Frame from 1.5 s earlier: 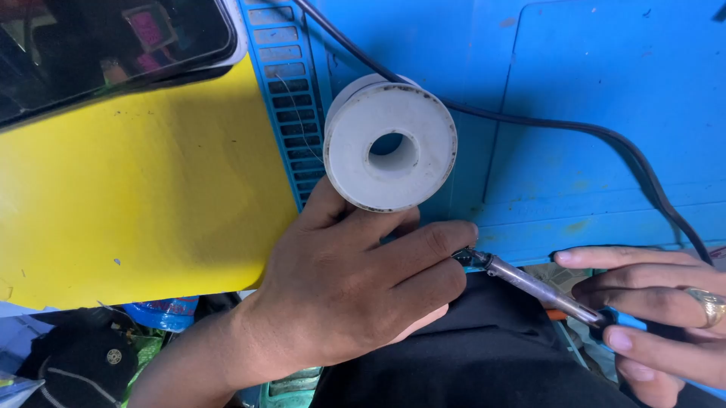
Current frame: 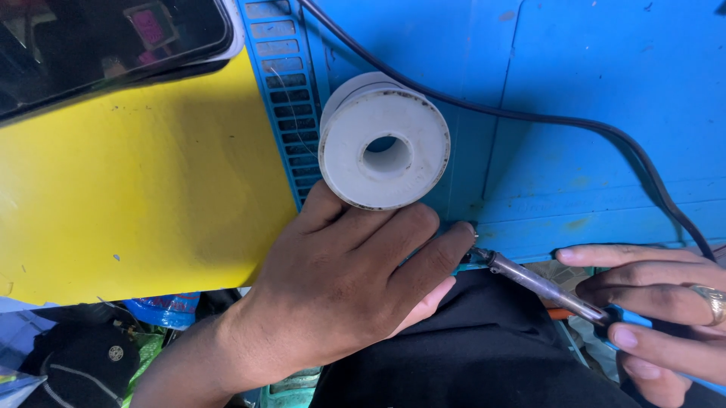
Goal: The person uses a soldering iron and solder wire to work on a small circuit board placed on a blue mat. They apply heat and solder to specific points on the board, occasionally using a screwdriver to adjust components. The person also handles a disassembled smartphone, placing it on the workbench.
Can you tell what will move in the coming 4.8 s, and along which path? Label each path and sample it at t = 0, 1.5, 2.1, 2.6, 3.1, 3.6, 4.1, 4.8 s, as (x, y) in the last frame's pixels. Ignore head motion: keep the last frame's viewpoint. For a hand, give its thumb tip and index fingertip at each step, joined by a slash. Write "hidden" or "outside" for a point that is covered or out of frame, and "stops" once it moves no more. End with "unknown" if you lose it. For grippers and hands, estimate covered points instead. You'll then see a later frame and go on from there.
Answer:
left hand: (455, 262)/(462, 236) (431, 272)/(430, 265) (462, 270)/(444, 271) (461, 267)/(444, 271) (463, 266)/(446, 270) (465, 269)/(449, 268) stops
right hand: (615, 334)/(593, 308) (654, 362)/(630, 339) (617, 346)/(612, 318) (618, 344)/(609, 319) (631, 360)/(612, 325) (624, 351)/(614, 321) (621, 351)/(611, 316) (620, 350)/(617, 323)

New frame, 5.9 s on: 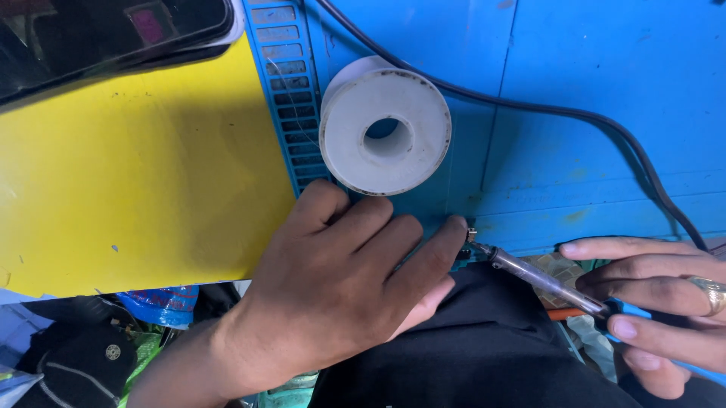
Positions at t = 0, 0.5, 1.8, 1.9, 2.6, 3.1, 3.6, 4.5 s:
blue-handled soldering iron: (600, 311) (601, 313) (610, 320) (606, 321) (590, 321) (590, 320) (590, 322) (599, 321)
small green circuit board: (467, 243) (467, 244) (466, 256) (463, 265) hidden hidden hidden hidden
left hand: (459, 266)/(455, 230) (461, 254)/(454, 230) (449, 257)/(438, 251) (456, 264)/(438, 255) (454, 245)/(446, 257) (484, 291)/(454, 313) (528, 295)/(497, 343) (529, 281)/(517, 356)
right hand: (616, 339)/(615, 313) (627, 351)/(618, 328) (653, 361)/(627, 341) (650, 362)/(625, 344) (606, 350)/(606, 337) (611, 361)/(596, 339) (617, 361)/(592, 340) (630, 359)/(595, 332)

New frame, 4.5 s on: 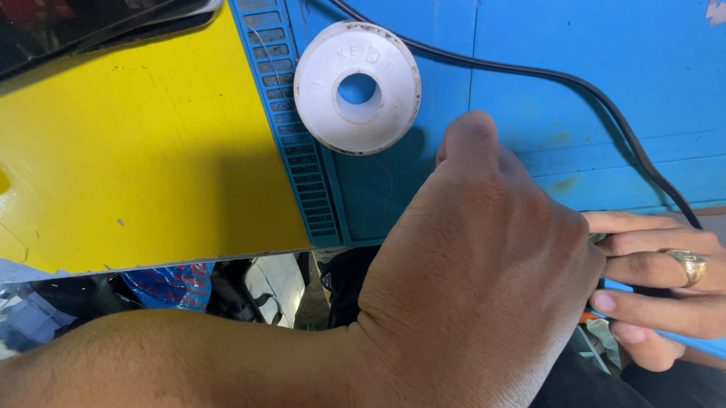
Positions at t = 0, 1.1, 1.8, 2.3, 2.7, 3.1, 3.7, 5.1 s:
blue-handled soldering iron: (601, 291) (606, 290) (604, 291) (608, 288) (610, 288) (610, 288) (611, 289) (617, 288)
left hand: (521, 243)/(509, 314) (526, 249)/(514, 311) (529, 248)/(508, 310) (607, 292)/(512, 316) (533, 250)/(508, 307) (532, 248)/(510, 306) (524, 253)/(510, 307) (592, 270)/(527, 310)
right hand: (633, 327)/(598, 303) (633, 329)/(594, 304) (625, 329)/(593, 305) (630, 330)/(593, 302) (633, 322)/(599, 301) (633, 326)/(600, 302) (638, 324)/(603, 305) (625, 347)/(593, 300)

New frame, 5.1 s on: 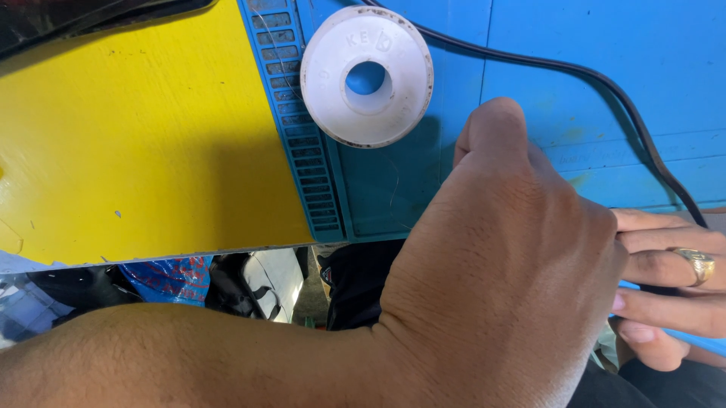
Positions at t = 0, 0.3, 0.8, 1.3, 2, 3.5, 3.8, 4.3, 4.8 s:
blue-handled soldering iron: (624, 287) (624, 287) (628, 288) (656, 291) (717, 164) outside outside outside outside
small green circuit board: hidden hidden hidden hidden hidden (504, 285) (510, 267) (515, 251) (533, 268)
left hand: (604, 269)/(538, 310) (566, 248)/(533, 315) (562, 243)/(531, 310) (545, 234)/(519, 302) (505, 249)/(502, 303) (475, 334)/(506, 328) (515, 320)/(538, 318) (526, 303)/(529, 261) (546, 314)/(585, 336)
right hand: (630, 346)/(599, 299) (625, 331)/(605, 299) (650, 333)/(619, 305) (629, 242)/(616, 275) outside/(692, 250) (544, 282)/(641, 347) (547, 290)/(652, 361) (579, 279)/(714, 337) (660, 336)/(638, 294)

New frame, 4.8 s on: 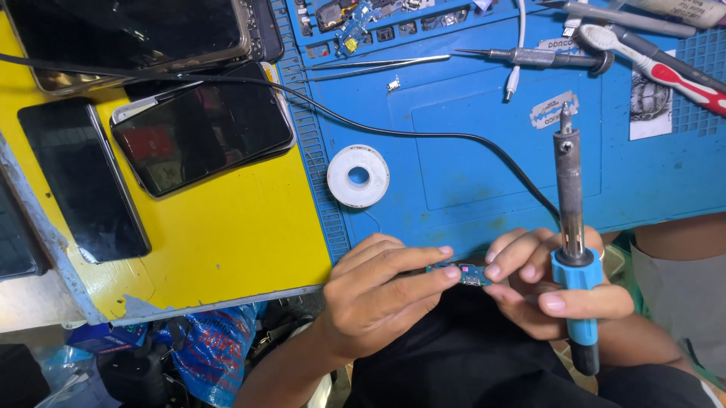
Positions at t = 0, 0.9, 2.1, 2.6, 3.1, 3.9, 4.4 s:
blue-handled soldering iron: (574, 246) (532, 239) (519, 238) (434, 247) (250, 335) (380, 309) (400, 311)
small green circuit board: (466, 274) (459, 257) (429, 235) stops
left hand: (450, 278)/(455, 274) (446, 254)/(451, 248) unknown
right hand: (542, 304)/(523, 279) (471, 275)/(499, 277) (465, 282)/(490, 278) (433, 307)/(402, 296) (476, 182)/(436, 156) (568, 130)/(557, 122) (625, 114)/(558, 74)

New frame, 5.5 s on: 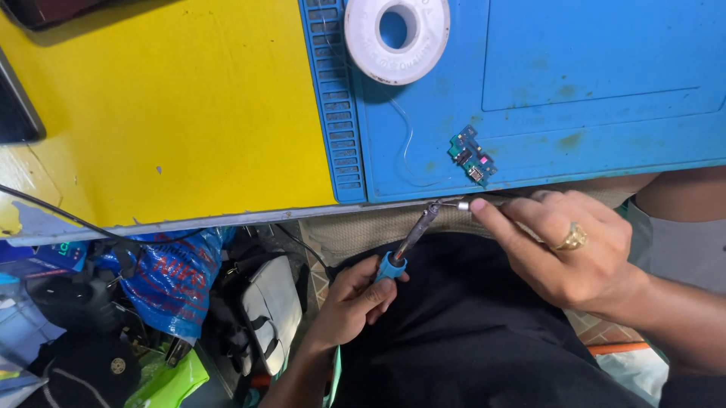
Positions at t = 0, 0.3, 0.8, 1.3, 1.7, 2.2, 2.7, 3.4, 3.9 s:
blue-handled soldering iron: (397, 256) (399, 251) (397, 249) (399, 247) (400, 244) (402, 242) (401, 243) (437, 258) (590, 197)
silver craft knife: (493, 207) (501, 199) (499, 210) (506, 208) (502, 207) (511, 208) (508, 206) outside outside
left hand: (391, 279)/(405, 282) (391, 275)/(407, 272) (376, 268)/(397, 275) (389, 276)/(396, 257) (381, 267)/(390, 257) (387, 267)/(391, 247) (394, 270)/(386, 243) (450, 314)/(461, 273) (554, 282)/(565, 258)
right hand: (512, 216)/(481, 202) (507, 215)/(488, 200) (521, 212)/(488, 200) (523, 221)/(494, 202) (523, 215)/(494, 201) (521, 222)/(496, 209) (523, 217)/(492, 206) (586, 168)/(642, 149) (551, 242)/(546, 183)

